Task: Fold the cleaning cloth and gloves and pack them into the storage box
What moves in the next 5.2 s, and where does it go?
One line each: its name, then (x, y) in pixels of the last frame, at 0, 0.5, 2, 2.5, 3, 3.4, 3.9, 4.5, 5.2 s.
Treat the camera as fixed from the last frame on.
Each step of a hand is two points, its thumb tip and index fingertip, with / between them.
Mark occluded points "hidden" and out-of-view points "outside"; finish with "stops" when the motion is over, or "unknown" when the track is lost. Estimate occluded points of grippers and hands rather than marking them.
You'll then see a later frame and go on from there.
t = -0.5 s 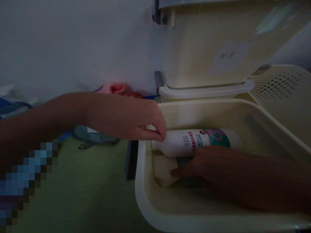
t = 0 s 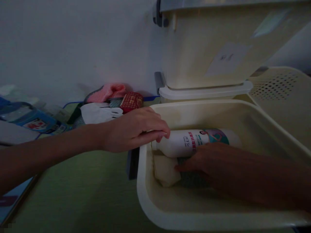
white gloves and grey-green cloth bundle: (99, 115) (99, 115) (99, 115) (99, 115) (99, 115) (99, 115) (99, 115) (51, 149) (39, 156)

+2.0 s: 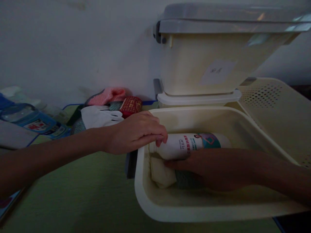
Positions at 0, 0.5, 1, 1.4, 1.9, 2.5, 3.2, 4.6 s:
white spray nozzle with tube: hidden hidden (131, 154) (131, 154) (131, 154) (131, 154) hidden (39, 139)
white gloves and grey-green cloth bundle: (99, 119) (99, 119) (99, 119) (99, 119) (99, 119) (90, 136) (77, 143) (53, 148)
left hand: (166, 135)/(163, 146) (165, 134)/(163, 146) (125, 105)/(143, 103) (73, 153)/(88, 143) (102, 147)/(104, 131) (98, 150)/(97, 149) (95, 155)/(99, 154) (47, 137)/(67, 139)

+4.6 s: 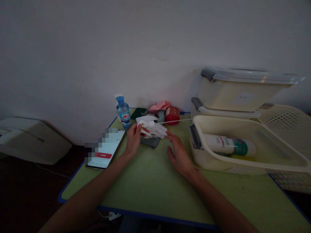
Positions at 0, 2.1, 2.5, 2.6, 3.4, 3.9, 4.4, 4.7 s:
white spray nozzle with tube: (146, 122) (209, 123) (209, 129) stops
left hand: (142, 123)/(144, 127) (202, 123)/(208, 122) (202, 129)/(207, 128) (201, 130)/(207, 129) (198, 134)/(206, 132) (200, 132)/(205, 130) (200, 136)/(204, 129) (204, 138)/(206, 128)
right hand: (170, 147)/(164, 137) (289, 137)/(283, 145) (261, 141)/(255, 145) (260, 142)/(254, 145) (257, 139)/(252, 144) (259, 136)/(253, 142) (261, 128)/(248, 129) (261, 126)/(251, 126)

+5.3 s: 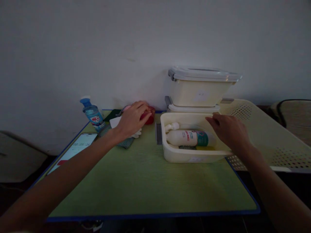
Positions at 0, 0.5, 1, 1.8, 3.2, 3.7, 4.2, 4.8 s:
white gloves and grey-green cloth bundle: (125, 135) (122, 131) (122, 131) (123, 128) (129, 128) (130, 125) (136, 126) (136, 126)
blue cleaner bottle: (93, 116) (93, 116) (93, 116) (93, 116) (93, 116) (92, 114) (113, 114) (108, 112)
left hand: (150, 112)/(149, 112) (133, 134)/(132, 125) (129, 135)/(133, 131) unknown
right hand: (207, 118)/(212, 125) (206, 118)/(214, 127) (177, 125)/(186, 138) (122, 147)/(123, 129) (136, 140)/(129, 131) (124, 148)/(123, 143) (130, 142)/(131, 140) (131, 142)/(131, 140)

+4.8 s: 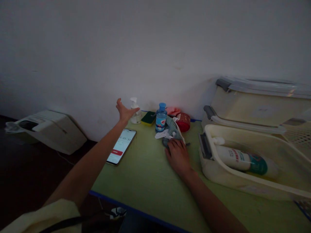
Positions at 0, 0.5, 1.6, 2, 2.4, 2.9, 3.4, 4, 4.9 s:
clear pump bottle: (136, 113) (132, 110) (173, 133) (171, 134) (167, 134) (163, 136) (291, 146) (276, 159) (262, 170)
left hand: (138, 110)/(122, 98) (140, 113)/(131, 107) (174, 148)/(163, 125) (177, 153)/(161, 125) (175, 157)/(156, 125) (156, 149)/(151, 131) (215, 140)/(193, 110) (231, 151)/(222, 138) (228, 168)/(215, 151)

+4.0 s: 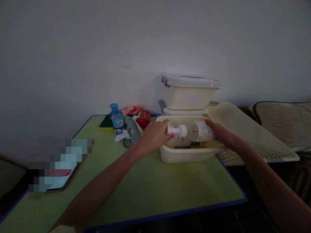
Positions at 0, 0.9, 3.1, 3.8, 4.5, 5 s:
clear pump bottle: (195, 131) (191, 142) (193, 143) (193, 143) hidden hidden
white box lid with grey handle: (192, 79) (192, 79) (196, 77) (210, 88) (194, 129) (192, 132)
left hand: (173, 134)/(168, 125) (173, 148)/(166, 137) (180, 86)/(178, 75) (174, 127)/(176, 95) (164, 161)/(166, 137) (163, 162)/(165, 138)
right hand: (203, 119)/(197, 128) (200, 130)/(201, 137) unknown

